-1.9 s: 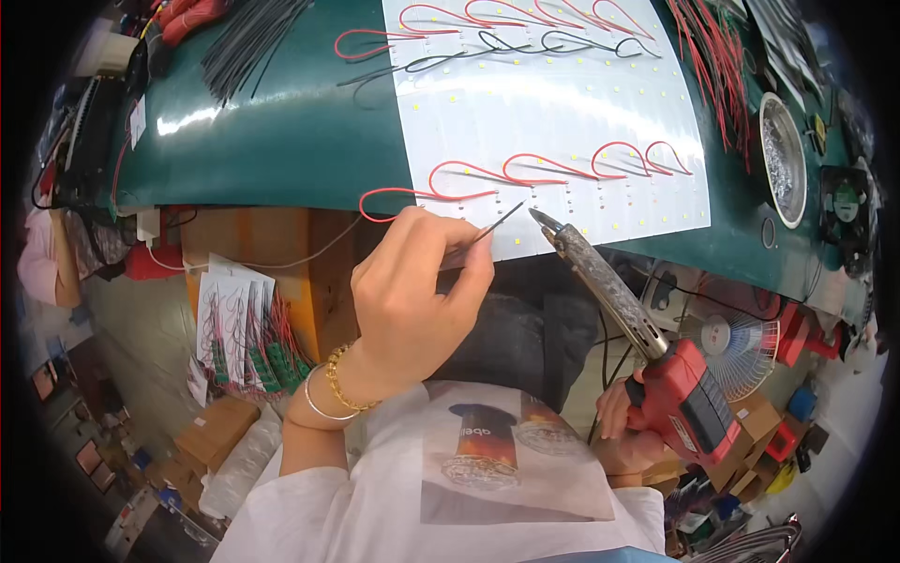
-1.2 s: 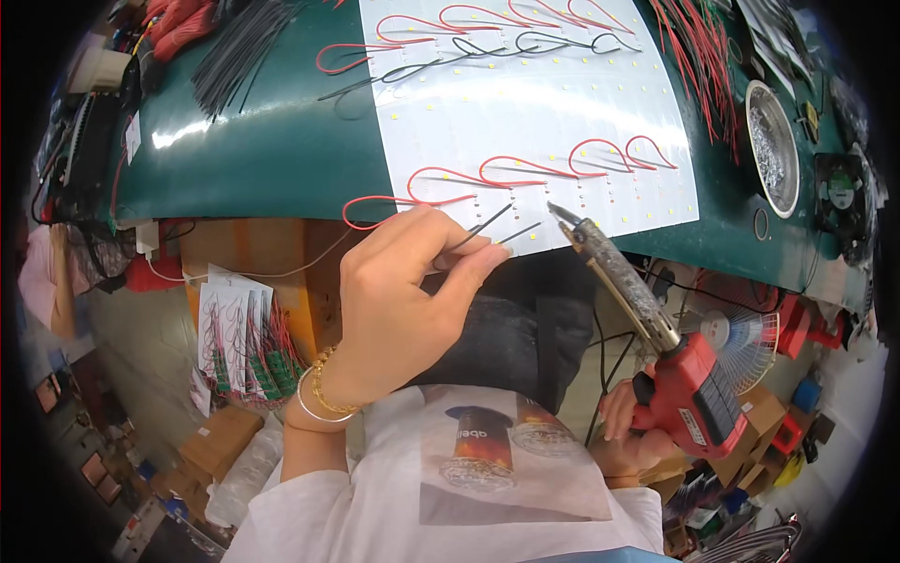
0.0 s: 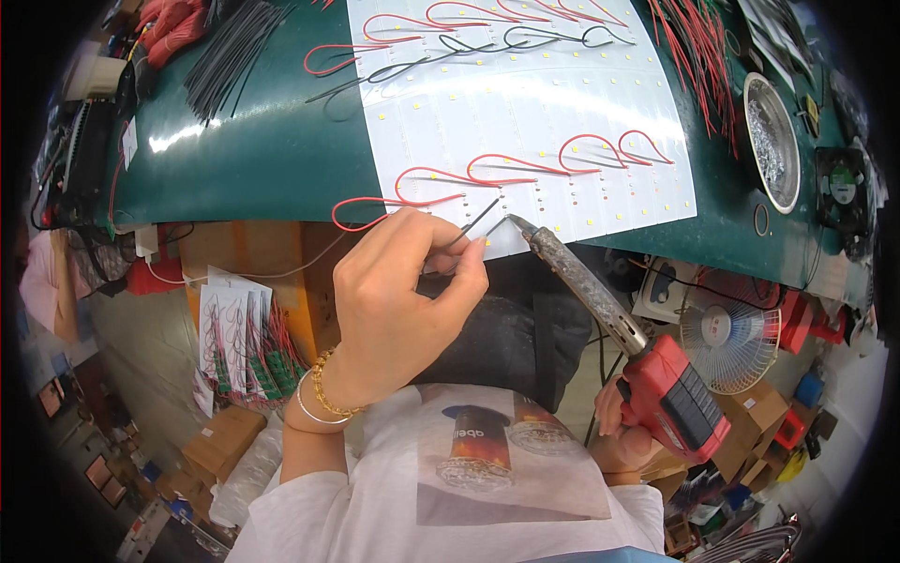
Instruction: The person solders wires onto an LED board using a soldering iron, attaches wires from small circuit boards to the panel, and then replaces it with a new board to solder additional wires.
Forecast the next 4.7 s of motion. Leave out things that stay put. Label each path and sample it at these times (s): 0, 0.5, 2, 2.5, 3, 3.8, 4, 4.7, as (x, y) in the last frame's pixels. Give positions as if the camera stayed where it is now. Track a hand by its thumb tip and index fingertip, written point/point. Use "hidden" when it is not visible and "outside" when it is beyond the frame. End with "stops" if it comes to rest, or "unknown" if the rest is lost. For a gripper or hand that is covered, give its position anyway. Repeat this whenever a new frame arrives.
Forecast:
red soldering gun: (657, 376) (660, 377) (683, 380) (707, 366) (692, 376) (696, 366) (724, 354) (736, 361)
short black wire: (492, 229) hidden (449, 270) stops
short black wire: (474, 222) hidden (528, 225) (545, 225) (566, 212) (564, 204) (530, 261) (530, 261)
right hand: (629, 442)/(608, 416) (631, 403)/(621, 409) (664, 448)/(640, 384) (690, 445)/(670, 344) (681, 453)/(657, 353) (683, 434)/(666, 336) (703, 430)/(683, 341) (710, 426)/(703, 336)

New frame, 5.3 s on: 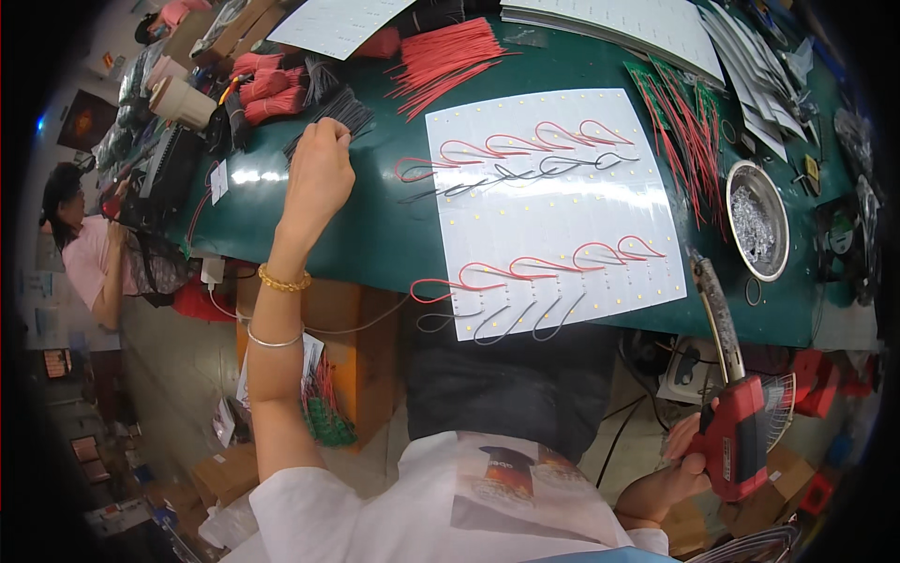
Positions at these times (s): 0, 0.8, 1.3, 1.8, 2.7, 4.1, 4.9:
red soldering gun: (734, 408) (715, 425) (685, 433) (707, 424) (703, 422) (713, 428) (723, 436)
short black wire: hidden (589, 311) (581, 304) (577, 312) (576, 351) (631, 285) (640, 284)
left hand: (339, 138)/(339, 133) (569, 329)/(565, 328) (565, 322)/(560, 324) (549, 326)/(548, 325) (591, 309)/(588, 306) (626, 295)/(623, 292) (618, 289)/(627, 287)
right hand: (696, 476)/(727, 398) (701, 496)/(687, 408) (660, 493)/(657, 451) (696, 499)/(677, 414) (691, 487)/(677, 437) (715, 474)/(703, 418) (678, 480)/(675, 434)

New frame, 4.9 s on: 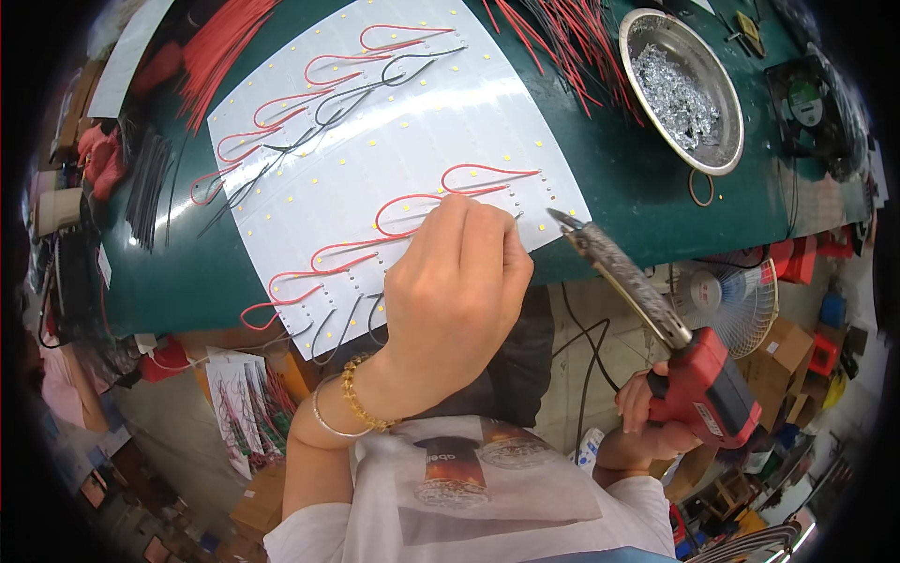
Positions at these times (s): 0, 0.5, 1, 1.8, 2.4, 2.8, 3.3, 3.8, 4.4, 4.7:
red soldering gun: (696, 366) (706, 355) (702, 355) (707, 357) (713, 340) (689, 347) (695, 353) (722, 334) (732, 316) (733, 306)
green circuit board strip with wires: hidden hidden hidden hidden outside outside outside outside outside (268, 209)
short black wire: (516, 218) hidden hidden hidden hidden hidden hidden (440, 305) stops
short black wire: hidden (518, 233) (536, 211) (539, 199) (510, 269) (536, 206) (536, 205) (493, 241) stops
left hand: (486, 233)/(493, 232) (493, 278)/(501, 220) (525, 228)/(519, 225) (527, 219)/(521, 215) (485, 291)/(488, 253) (512, 227)/(511, 222) (516, 228)/(508, 226) (474, 118)/(452, 90) outside (223, 225)/(220, 203)
right hand: (648, 430)/(638, 367) (700, 441)/(668, 340) (697, 443)/(673, 335) (702, 436)/(668, 337) (703, 422)/(666, 326) (695, 427)/(655, 335) (690, 439)/(658, 338) (712, 408)/(677, 320) (716, 399)/(689, 311) (724, 394)/(694, 298)

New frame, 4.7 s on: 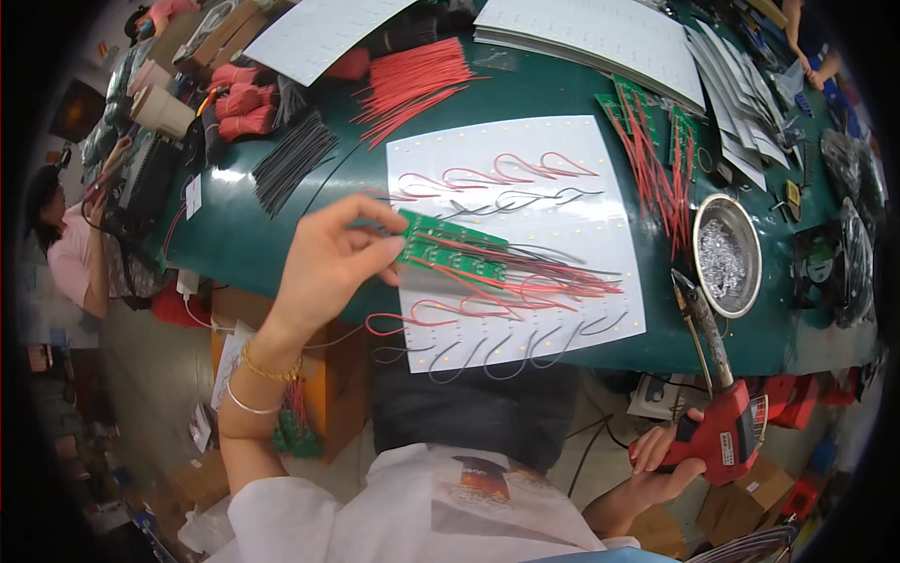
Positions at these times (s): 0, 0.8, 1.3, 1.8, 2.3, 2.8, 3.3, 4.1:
red soldering gun: (723, 412) (714, 417) (708, 405) (636, 211) (605, 216) (629, 255) (568, 302) (577, 322)
green circuit board strip with wires: (453, 248) (446, 269) (440, 267) (435, 269) (400, 268) stops
left hand: (402, 238)/(404, 219) (394, 276)/(412, 263) (396, 282)/(407, 270) (414, 287)/(414, 269) (373, 205)/(380, 200) (376, 225)/(380, 218) (371, 236)/(374, 226) (373, 237)/(373, 227)
right hand: (705, 473)/(696, 405) (677, 486)/(683, 399) (672, 479)/(681, 383) (639, 304)/(570, 240) (602, 280)/(551, 230) (582, 351)/(579, 271) (546, 377)/(551, 330) (541, 398)/(552, 347)

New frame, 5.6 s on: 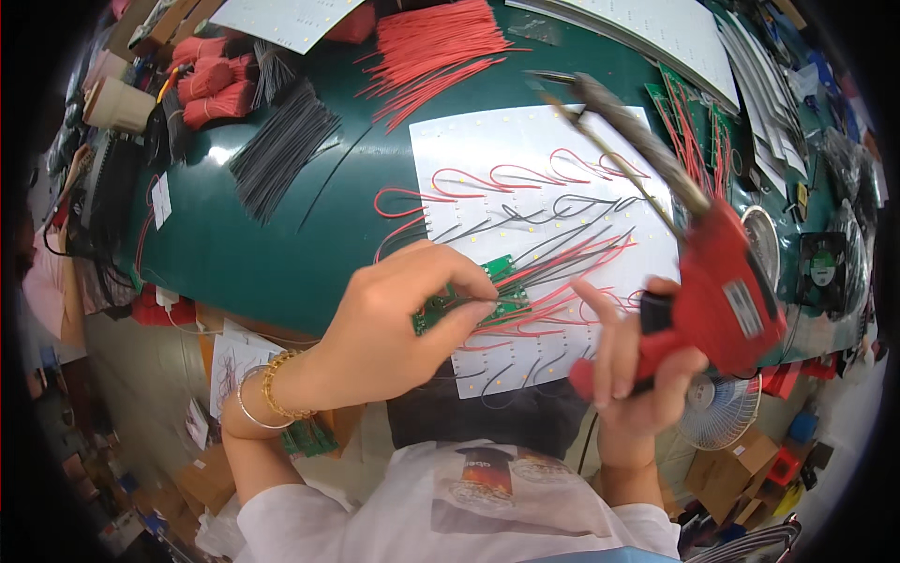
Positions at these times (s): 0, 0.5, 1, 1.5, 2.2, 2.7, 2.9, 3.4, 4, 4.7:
red soldering gun: (717, 260) (673, 258) (658, 350) (672, 364) (653, 360) (653, 358) (662, 363) (694, 371) (716, 384) (755, 345)
green circuit board strip with wires: (481, 293) (459, 306) (459, 306) (459, 306) (459, 306) (459, 306) (459, 306) (459, 306) (504, 303) (527, 315)
left hand: (467, 310)/(473, 289) (459, 215)/(454, 209) (458, 217)/(452, 213) unknown
right hand: (709, 366)/(645, 280) (666, 358)/(608, 276) (643, 442)/(620, 360) (621, 448)/(624, 362) (601, 437)/(622, 371) (617, 424)/(613, 368) (608, 436)/(629, 366) (657, 447)/(649, 358) (685, 457)/(672, 371) (722, 425)/(701, 331)

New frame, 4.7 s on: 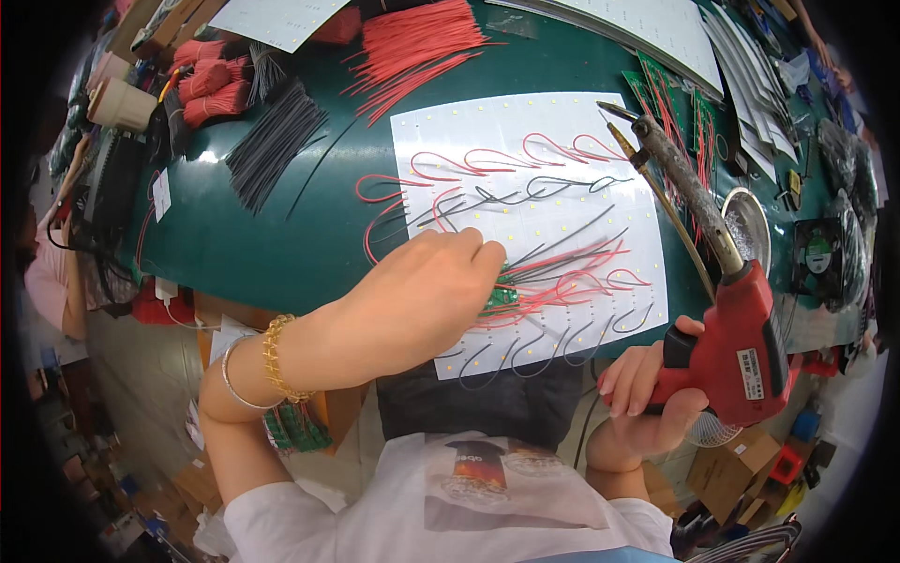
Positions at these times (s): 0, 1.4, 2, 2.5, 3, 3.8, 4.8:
red soldering gun: (737, 317) (672, 328) (655, 339) (664, 338) (651, 340) (697, 367) (713, 357)
green circuit board strip with wires: (498, 294) (456, 295) (456, 295) (456, 295) (456, 295) (491, 290) (501, 290)
left hand: (456, 286)/(475, 275) (488, 187)/(478, 189) (490, 184)/(476, 189) (490, 187)/(477, 190) (489, 195)/(481, 193) (466, 275)/(476, 264) (479, 281)/(490, 268)
right hand: (705, 402)/(679, 306) (644, 408)/(632, 332) (598, 392)/(615, 365) (624, 413)/(628, 338) (594, 409)/(628, 353) (658, 438)/(653, 353) (680, 425)/(666, 345)

